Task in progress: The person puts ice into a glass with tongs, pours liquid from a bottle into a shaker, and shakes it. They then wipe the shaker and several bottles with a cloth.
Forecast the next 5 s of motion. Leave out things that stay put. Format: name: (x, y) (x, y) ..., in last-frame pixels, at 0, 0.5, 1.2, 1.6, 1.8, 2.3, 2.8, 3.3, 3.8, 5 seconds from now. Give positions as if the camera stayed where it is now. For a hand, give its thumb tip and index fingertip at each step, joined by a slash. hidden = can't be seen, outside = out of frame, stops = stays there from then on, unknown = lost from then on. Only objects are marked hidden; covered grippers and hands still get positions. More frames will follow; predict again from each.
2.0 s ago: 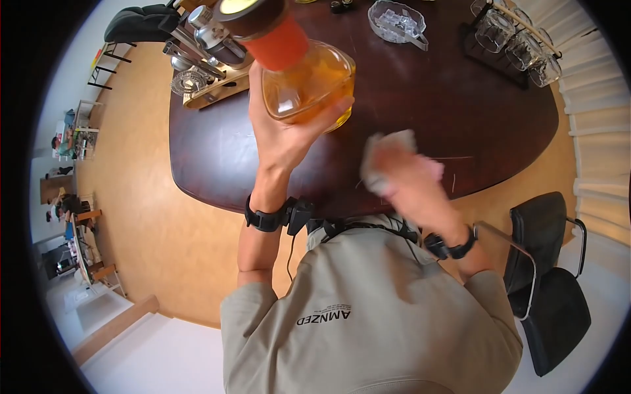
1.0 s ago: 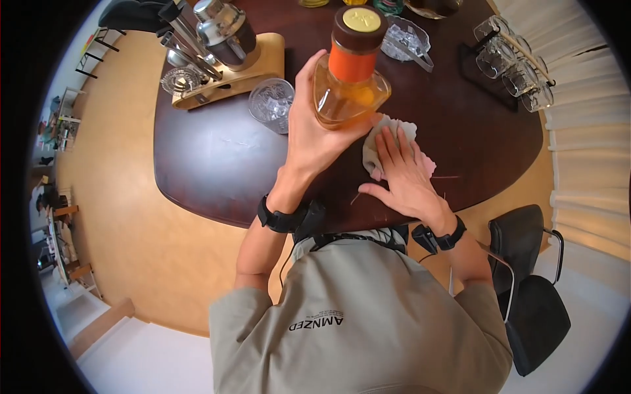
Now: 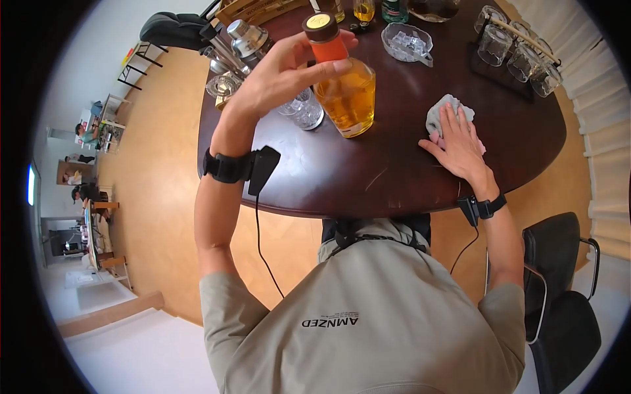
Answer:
amber liquor bottle with orange neck: (343, 87) (352, 59) (302, 4) (289, 6) (286, 10) (281, 14) (293, 7) (277, 12) stops
whisky bottle with metal pour spout: hidden (339, 2) (339, 2) (339, 2) (339, 2) (339, 2) (339, 2) outside outside (397, 76)
left hand: (345, 66)/(352, 40) (343, 12)/(336, 11) outside outside outside outside outside outside outside (379, 44)/(370, 36)

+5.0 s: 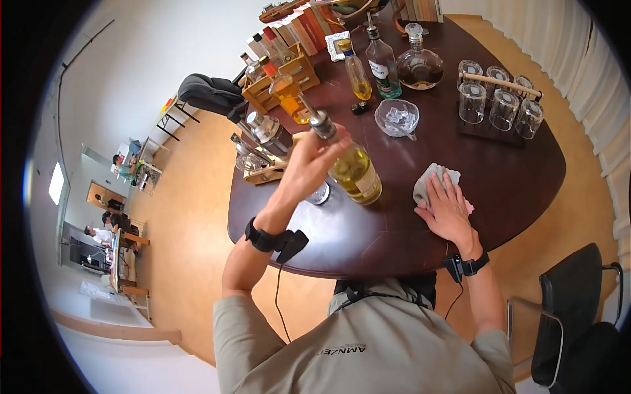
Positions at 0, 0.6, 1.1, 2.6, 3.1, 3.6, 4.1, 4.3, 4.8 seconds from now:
whisky bottle with metal pour spout: (352, 167) (350, 182) (364, 183) (369, 185) (362, 189) (365, 193) (370, 193) (368, 194) (381, 192)
grey and pink cloth: (439, 188) (399, 194) (370, 170) (362, 163) (371, 185) (384, 190) (366, 217) (378, 214) (374, 211)
left hand: (344, 140)/(342, 131) (350, 188)/(343, 175) (353, 189)/(340, 163) (368, 189)/(349, 161) (364, 191)/(339, 170) (369, 215)/(328, 161) (363, 217)/(327, 166) (356, 220)/(323, 164) (357, 214)/(351, 169)
right hand: (419, 211)/(430, 180) (403, 189)/(400, 210) (382, 185)/(369, 187) (373, 168)/(365, 197) (375, 169)/(369, 204) (389, 176)/(386, 210) (351, 230)/(375, 189) (364, 223)/(385, 194) (370, 235)/(356, 201)

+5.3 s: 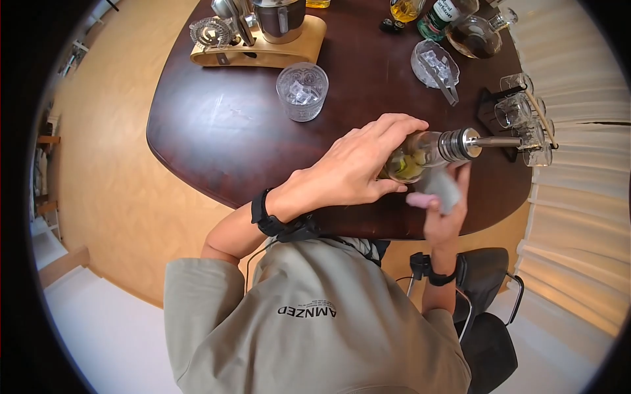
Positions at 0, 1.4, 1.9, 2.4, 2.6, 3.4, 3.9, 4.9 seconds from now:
grey and pink cloth: (438, 191) (423, 170) (408, 175) (421, 174) (434, 168) (422, 192) (404, 192) (410, 179)
left hand: (398, 186)/(424, 125) (392, 177)/(417, 124) (391, 176)/(415, 122) (391, 177)/(419, 124) (391, 175)/(419, 122) (398, 176)/(422, 123) stops
right hand: (424, 196)/(439, 160) (400, 181)/(406, 149) (389, 185)/(395, 148) (404, 185)/(407, 150) (411, 180)/(410, 146) (419, 196)/(411, 184) (436, 161)/(403, 170) (394, 197)/(401, 163)

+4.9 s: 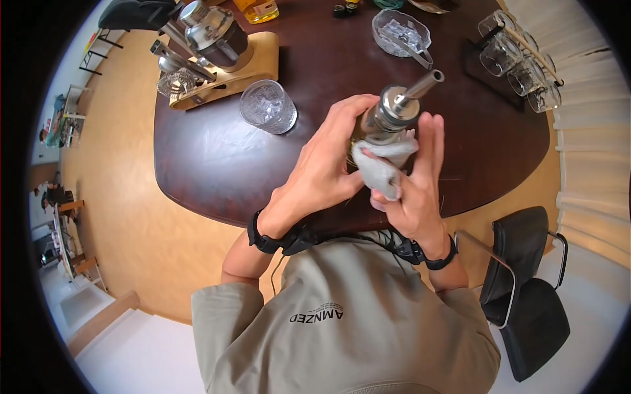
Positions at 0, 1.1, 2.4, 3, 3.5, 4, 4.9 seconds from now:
whisky bottle with metal pour spout: (375, 130) (364, 133) (356, 134) (352, 129) (352, 140) (343, 143) (336, 161)
grey and pink cloth: (383, 164) (404, 154) (390, 149) (389, 136) (389, 137) (387, 136) (373, 132)
left hand: (373, 166)/(376, 102) (388, 180)/(373, 94) (377, 145)/(355, 89) (368, 121)/(362, 100) (386, 129)/(360, 118) (377, 123)/(361, 119) (347, 165)/(333, 161)
right hand: (370, 188)/(368, 150) (415, 138)/(399, 137) (396, 154)/(381, 148) (386, 160)/(387, 127) (394, 147)/(382, 138) (387, 149)/(380, 118) (384, 148)/(373, 164)

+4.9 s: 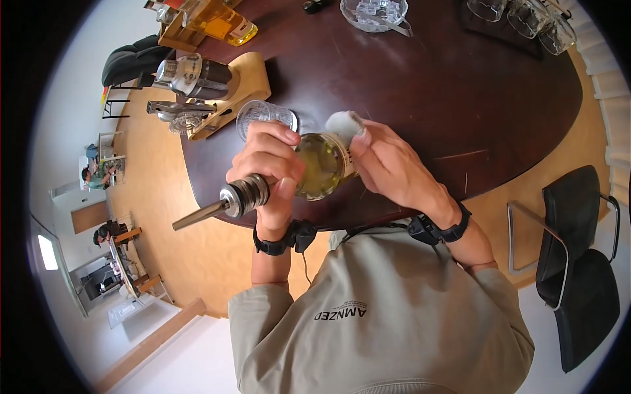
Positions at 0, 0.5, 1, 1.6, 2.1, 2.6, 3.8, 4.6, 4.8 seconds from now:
whisky bottle with metal pour spout: (315, 165) (315, 171) (320, 173) (331, 160) (325, 155) (325, 155) (313, 156) (296, 162) (290, 166)
grey and pink cloth: (345, 128) (346, 130) (340, 127) (361, 138) (372, 160) (376, 175) (342, 152) (359, 143) (370, 150)
left hand: (298, 177)/(291, 173) (296, 198)/(293, 182) (301, 194)/(297, 184) (322, 162)/(313, 159) (265, 221)/(206, 172) (416, 373)/(429, 355) (296, 181)/(310, 124) (244, 168)/(239, 163) (219, 179)/(221, 173)
right hand: (357, 142)/(358, 159) (355, 151)/(357, 152) (352, 138)/(362, 157) (362, 130)/(366, 154) (366, 136)/(369, 166) (375, 136)/(377, 167) (358, 147)/(350, 121) (367, 141)/(349, 138) (380, 147)/(354, 148)

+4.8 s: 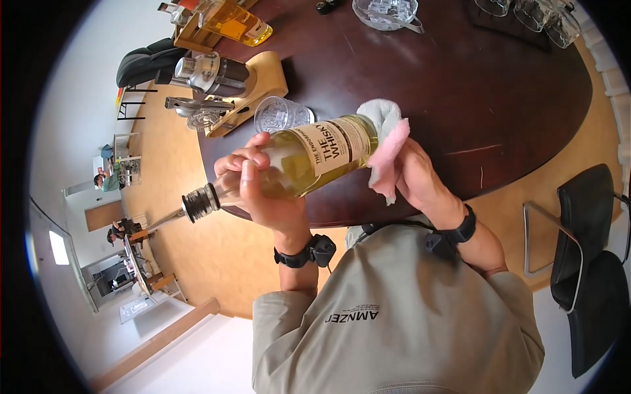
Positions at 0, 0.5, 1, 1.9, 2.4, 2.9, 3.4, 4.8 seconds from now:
whisky bottle with metal pour spout: (308, 158) (317, 158) (305, 166) (314, 149) (326, 145) (331, 138) (329, 127) (321, 124)
grey and pink cloth: (385, 143) (397, 136) (372, 139) (409, 149) (402, 131) (399, 125) (387, 122) (344, 96)
left hand: (238, 167)/(240, 161) (232, 178)/(236, 171) (227, 183)/(225, 178) (244, 154)/(239, 150) (276, 125)/(271, 124) (309, 114)/(292, 113) (282, 117)/(298, 95) (297, 129)/(295, 91)
right hand: (395, 140)/(370, 141) (403, 139)/(380, 142) (380, 153)/(368, 119) (413, 139)/(392, 137) (417, 134)/(402, 121) (413, 141)/(408, 114) (391, 146)/(387, 123) (356, 124)/(346, 104)

